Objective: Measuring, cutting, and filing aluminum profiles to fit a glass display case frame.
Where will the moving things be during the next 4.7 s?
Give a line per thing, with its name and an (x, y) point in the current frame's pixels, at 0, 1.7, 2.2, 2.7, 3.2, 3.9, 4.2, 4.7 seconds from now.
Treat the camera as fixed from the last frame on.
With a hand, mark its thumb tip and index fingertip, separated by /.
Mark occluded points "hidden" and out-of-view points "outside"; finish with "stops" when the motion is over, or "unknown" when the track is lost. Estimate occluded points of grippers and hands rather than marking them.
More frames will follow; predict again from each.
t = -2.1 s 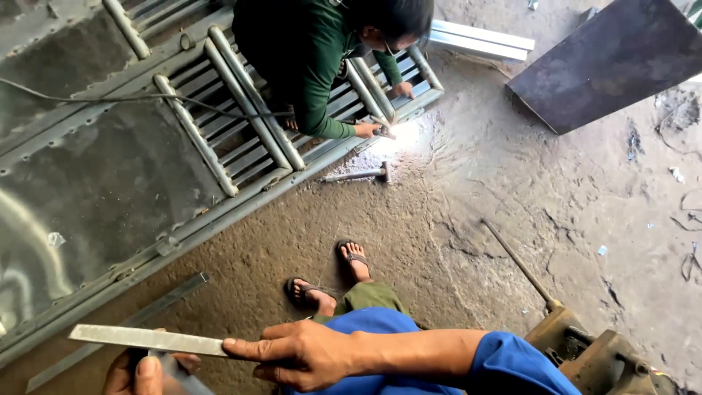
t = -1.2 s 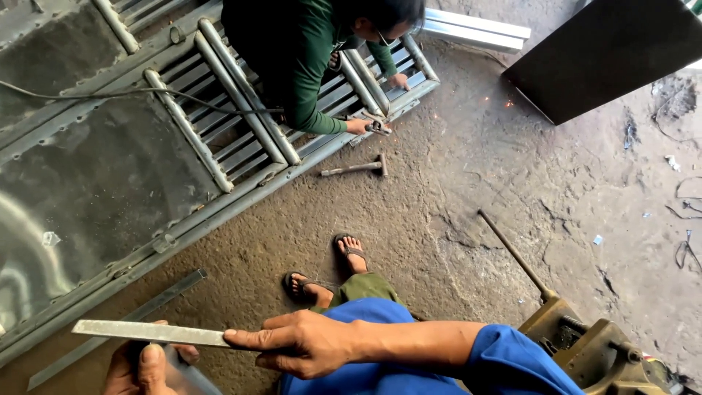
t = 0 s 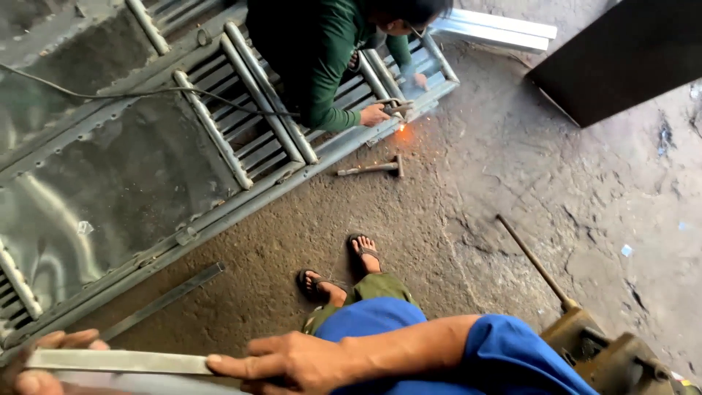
flat metal file with black handle: (175, 363) (339, 101) (377, 266) (353, 234) (213, 322) (153, 340) (150, 389) outside
short mitered aluminum tube: (148, 385) hidden hidden hidden (224, 391) outside outside outside
right hand: (254, 387)/(215, 361) (353, 134)/(340, 107) (398, 279)/(388, 275) (372, 251)/(365, 243) (269, 355)/(243, 321) (233, 379)/(197, 346) outside/(191, 384) outside/(163, 391)

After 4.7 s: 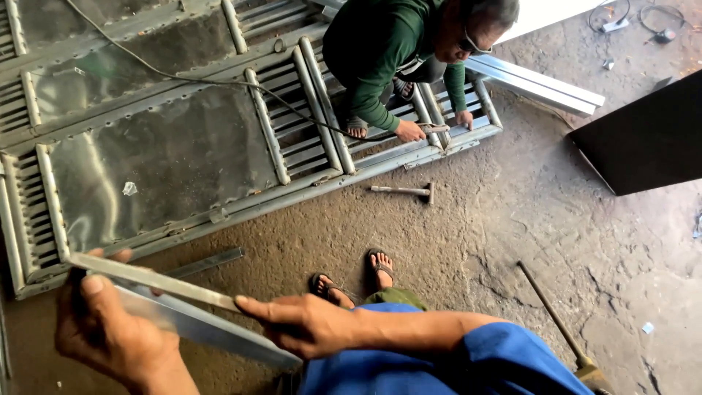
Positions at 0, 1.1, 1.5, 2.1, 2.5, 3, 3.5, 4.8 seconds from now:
flat metal file with black handle: (197, 294) (346, 265) (414, 241) (368, 258) (252, 291) (233, 288) (218, 305) hidden
short mitered aluminum tube: (214, 331) hidden hidden hidden (240, 327) (222, 321) (176, 307) hidden
left hand: (100, 277)/(115, 260) (293, 337)/(292, 326) unknown
right hand: (270, 336)/(242, 302) (361, 295)/(359, 271) (412, 261)/(412, 254) (388, 275)/(378, 265) (303, 323)/(279, 290) (296, 332)/(267, 298) (291, 347)/(260, 317) (363, 263)/(371, 252)

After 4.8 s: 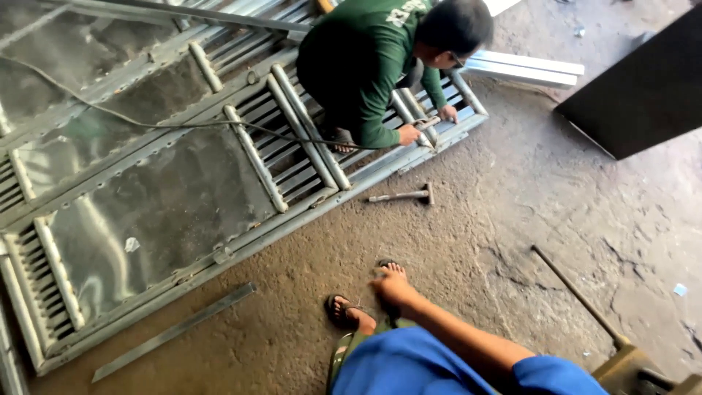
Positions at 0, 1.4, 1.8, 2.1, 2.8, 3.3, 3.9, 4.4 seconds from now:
flat metal file with black handle: hidden (339, 200) (224, 188) (179, 218) (159, 254) (171, 264) (234, 246) (292, 297)
short mitered aluminum tube: hidden (258, 306) (186, 267) (145, 314) (153, 342) (136, 356) (110, 317) (231, 302)
right hand: (373, 280)/(379, 267) (365, 228)/(355, 223) (249, 229)/(248, 198) (220, 282)/(203, 240) (199, 325)/(190, 281) (220, 328)/(198, 290) (227, 322)/(239, 292) (292, 364)/(317, 348)

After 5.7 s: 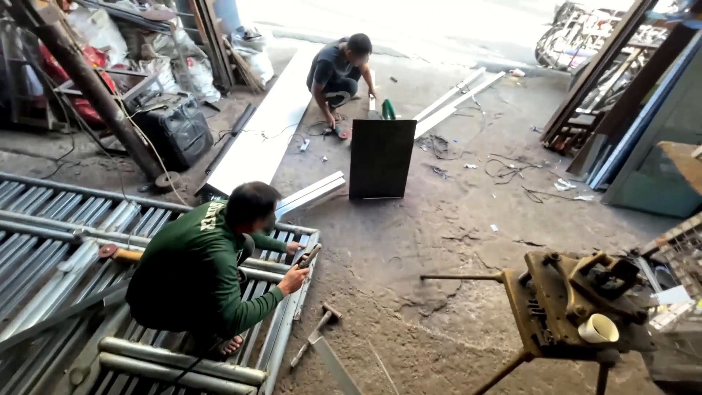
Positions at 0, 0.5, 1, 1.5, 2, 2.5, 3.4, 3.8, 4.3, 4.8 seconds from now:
short mitered aluminum tube: hidden (451, 341) (586, 328) outside outside outside outside stops

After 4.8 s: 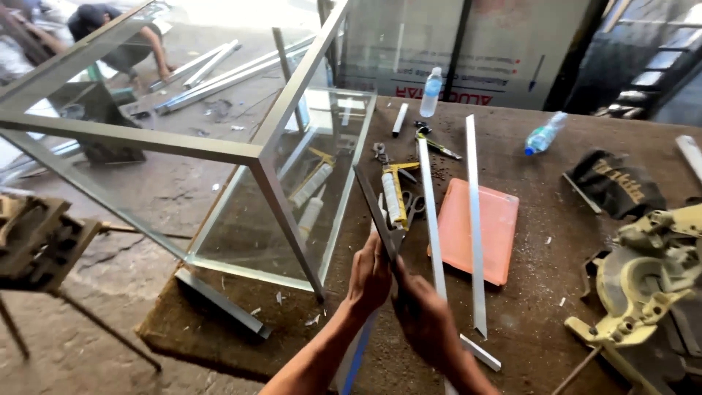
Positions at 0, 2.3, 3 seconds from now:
flat metal file with black handle: (386, 236) outside outside
short mitered aluminum tube: (364, 324) outside outside
left hand: (382, 239)/(392, 247) outside outside
right hand: (395, 298)/(399, 258) outside outside

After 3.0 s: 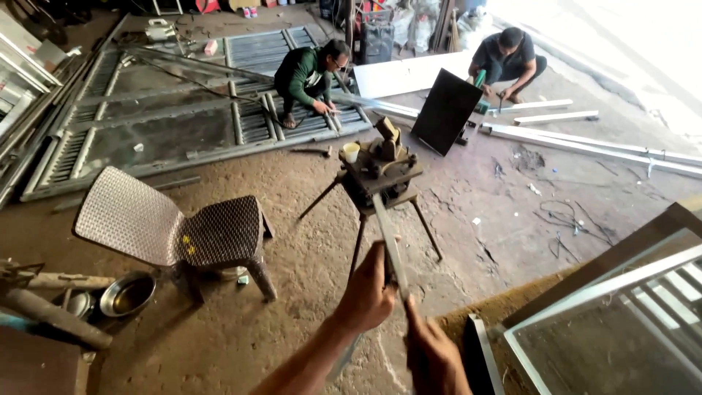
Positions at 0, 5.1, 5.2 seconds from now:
flat metal file with black handle: (398, 272) hidden (413, 329)
short mitered aluminum tube: (362, 324) (280, 342) (291, 339)
left hand: (393, 275)/(388, 236) (244, 253)/(249, 264) (238, 264)/(300, 262)

